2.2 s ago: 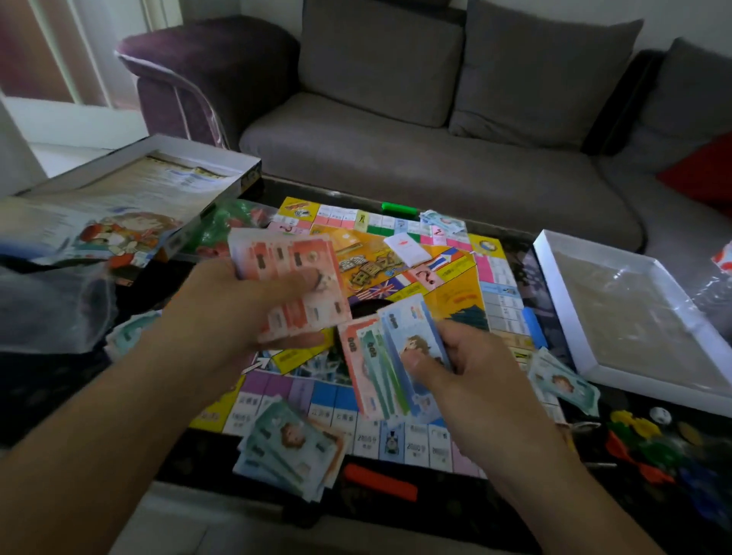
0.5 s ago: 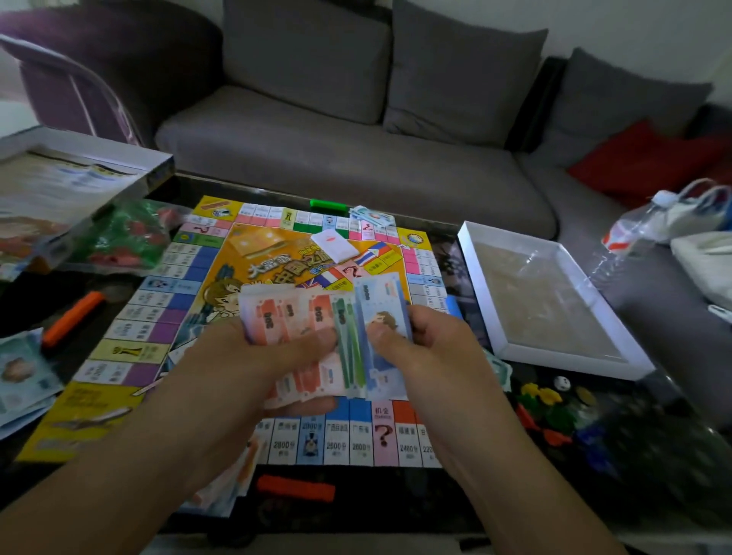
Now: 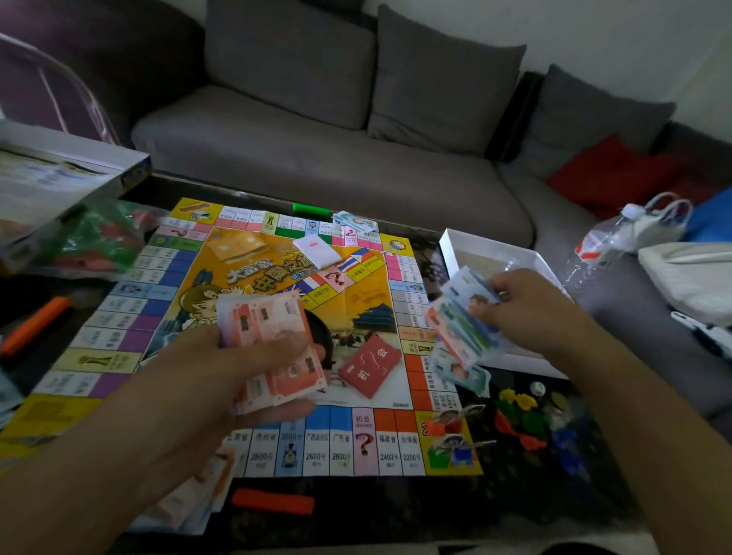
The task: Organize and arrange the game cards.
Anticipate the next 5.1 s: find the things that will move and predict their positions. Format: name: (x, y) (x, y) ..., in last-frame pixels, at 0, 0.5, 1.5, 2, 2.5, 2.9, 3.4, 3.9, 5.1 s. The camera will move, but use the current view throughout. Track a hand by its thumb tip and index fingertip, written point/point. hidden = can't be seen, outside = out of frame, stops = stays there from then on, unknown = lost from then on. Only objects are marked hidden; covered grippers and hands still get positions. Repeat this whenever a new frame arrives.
stack of red and purple play money: (276, 353) (278, 353) hidden hidden (221, 274) (154, 318) outside outside (252, 335)
blue-topped stack of play money: (471, 311) (483, 327) (389, 218) (369, 215) (337, 226) (246, 319) (95, 321) outside (333, 326)
red play banknote: (451, 334) (461, 360) stops
right hand: (471, 307)/(470, 315) (483, 321)/(486, 329) (386, 220)/(389, 226) (370, 211)/(376, 210) (329, 220)/(318, 231) (239, 297)/(224, 291) (76, 302)/(68, 287) (11, 359)/outside (326, 308)/(306, 292)

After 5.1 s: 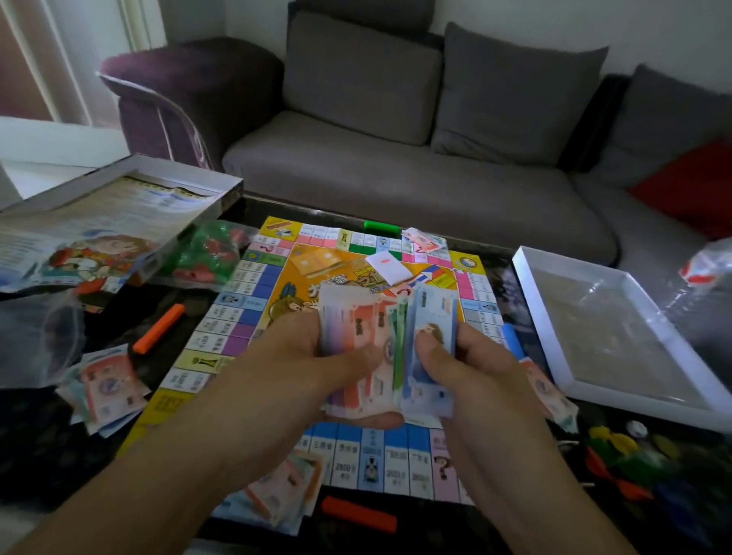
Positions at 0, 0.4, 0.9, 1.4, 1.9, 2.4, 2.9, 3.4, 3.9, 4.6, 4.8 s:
stack of red and purple play money: (357, 352) (362, 363) (341, 360) (330, 358) (312, 359) (221, 308) (223, 311) (317, 365) (351, 380) (347, 374) (347, 372)
blue-topped stack of play money: (429, 349) (428, 362) (425, 361) (434, 358) (426, 365) (354, 404) (304, 423) (399, 365) (414, 385) (428, 380) (430, 381)
small bunch of purple play banknotes: hidden hidden hidden (367, 360) (365, 360) (315, 417) (272, 466) (289, 491) stops
left hand: (380, 349)/(400, 334) (398, 362)/(409, 352) (371, 352)/(387, 350) (366, 352)/(381, 347) (360, 357)/(369, 348) (260, 303)/(263, 309) (264, 300)/(268, 307) (338, 367)/(353, 354) (389, 379)/(407, 369) (374, 375)/(378, 378) (380, 379)/(380, 375)
right hand: (422, 331)/(402, 314) (419, 339)/(402, 327) (414, 337)/(393, 323) (429, 335)/(413, 329) (419, 344)/(406, 331) (350, 384)/(343, 386) (300, 422)/(304, 434) (395, 351)/(376, 334) (403, 362)/(383, 350) (416, 358)/(397, 347) (417, 357)/(398, 349)

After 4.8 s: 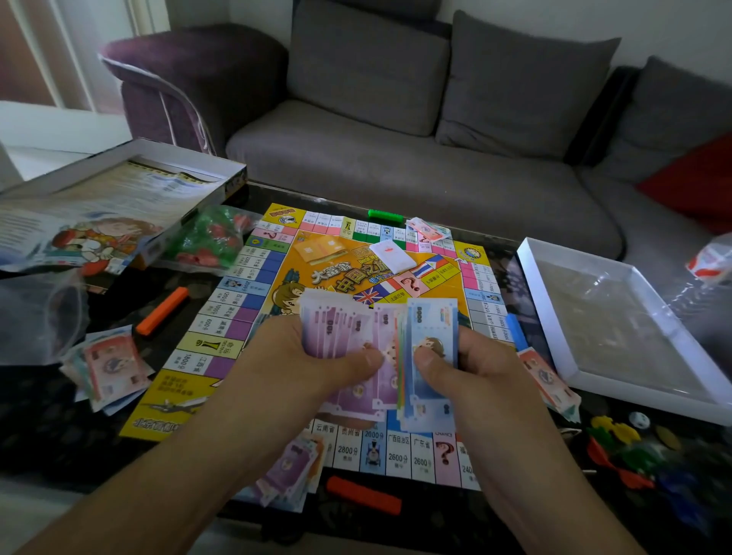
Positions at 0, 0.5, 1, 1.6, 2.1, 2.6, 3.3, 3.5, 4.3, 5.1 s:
stack of red and purple play money: (347, 352) (348, 356) (341, 358) (354, 367) (351, 359) (360, 365) (370, 359) (371, 352) (368, 355) (352, 353)
blue-topped stack of play money: (430, 363) (437, 366) (434, 366) (467, 363) (573, 357) (577, 355) (587, 334) (469, 345) (450, 362) (444, 366)
small bunch of purple play banknotes: hidden (388, 358) (385, 358) (419, 351) (553, 375) (556, 381) (564, 387) stops
left hand: (379, 360)/(380, 356) (388, 361)/(387, 350) (389, 359)/(393, 344) (403, 361)/(409, 351) (403, 367)/(390, 360) (375, 372)/(388, 358) (397, 366)/(406, 352) (400, 356)/(409, 340) (386, 348)/(398, 352) (388, 363)/(390, 347)
right hand: (418, 339)/(398, 330) (422, 338)/(406, 327) (421, 344)/(402, 330) (460, 342)/(442, 339) (572, 349)/(580, 354) (581, 352)/(582, 355) (573, 322)/(555, 326) (462, 325)/(439, 317) (433, 337)/(422, 323) (427, 339)/(416, 322)

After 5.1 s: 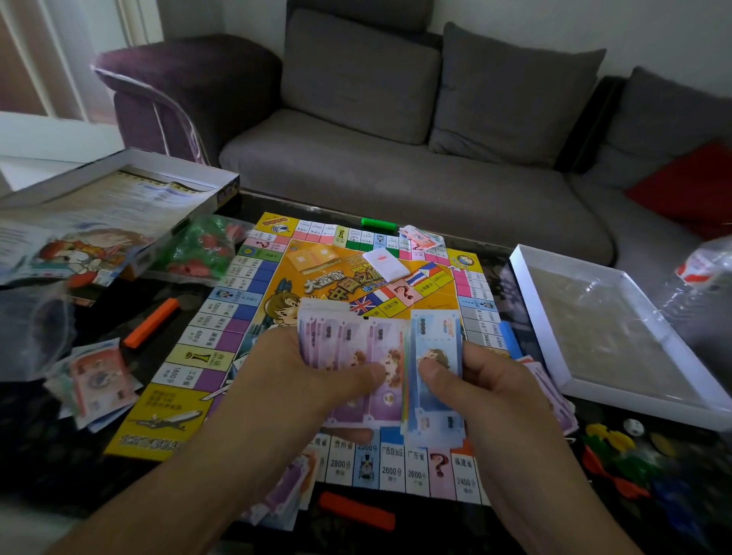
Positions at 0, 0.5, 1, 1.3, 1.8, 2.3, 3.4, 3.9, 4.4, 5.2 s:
stack of red and purple play money: (343, 366) (341, 361) (343, 368) (342, 367) (337, 358) (349, 373) (344, 370) (337, 364) (336, 361) (345, 347)
small bunch of purple play banknotes: (385, 368) (384, 368) (392, 370) (393, 371) (391, 364) (402, 367) (397, 370) (387, 372) (387, 366) (400, 353)
left hand: (380, 375)/(381, 359) (384, 372)/(375, 355) (375, 367)/(388, 356) (385, 381)/(383, 361) (383, 375)/(376, 355) (373, 364)/(384, 364) (386, 359)/(403, 358) (372, 353)/(395, 352) (372, 356)/(382, 344) (376, 333)/(387, 324)
right hand: (418, 350)/(407, 334) (425, 354)/(412, 339) (428, 353)/(415, 349) (433, 349)/(421, 344) (437, 362)/(420, 330) (438, 366)/(418, 358) (440, 369)/(413, 347) (429, 373)/(411, 353) (430, 370)/(412, 354) (432, 355)/(416, 349)

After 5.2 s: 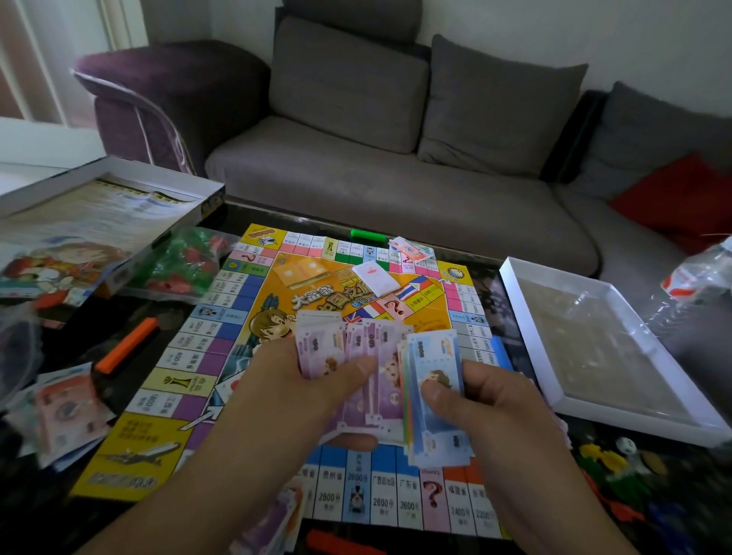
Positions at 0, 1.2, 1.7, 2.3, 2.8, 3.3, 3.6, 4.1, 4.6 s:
stack of red and purple play money: (334, 375) hidden (297, 320) (302, 372) (310, 378) (304, 386) (282, 376) (209, 375) outside
blue-topped stack of play money: (435, 396) hidden (447, 255) (391, 373) (408, 377) (392, 381) (377, 391) (301, 386) (73, 402)
small bunch of purple play banknotes: (391, 380) hidden (406, 247) stops
small bunch of purple play banknotes: hidden hidden hidden (347, 373) (360, 381) (344, 387) (333, 371) (270, 373) (64, 410)

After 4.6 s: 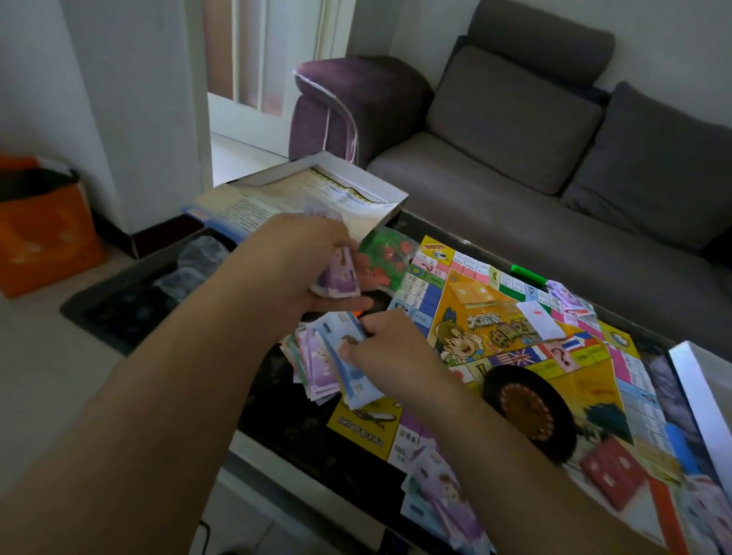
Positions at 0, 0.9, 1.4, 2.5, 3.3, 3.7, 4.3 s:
stack of red and purple play money: (335, 263) (570, 401) (617, 422) (615, 419) (618, 417) (607, 404) (599, 412)
blue-topped stack of play money: (349, 358) (633, 431) (671, 455) (713, 459) (700, 463) (722, 460) (707, 466)
left hand: (363, 248)/(361, 256) (618, 407)/(611, 406) (653, 431)/(663, 426) (653, 433)/(661, 425) (660, 439)/(663, 421) (646, 424)/(644, 409) (645, 432)/(644, 412)
right hand: (348, 344)/(380, 340) (615, 397)/(609, 377) (661, 424)/(645, 398) (700, 426)/(691, 414) (689, 439)/(675, 416) (718, 437)/(707, 418) (699, 436)/(684, 420)

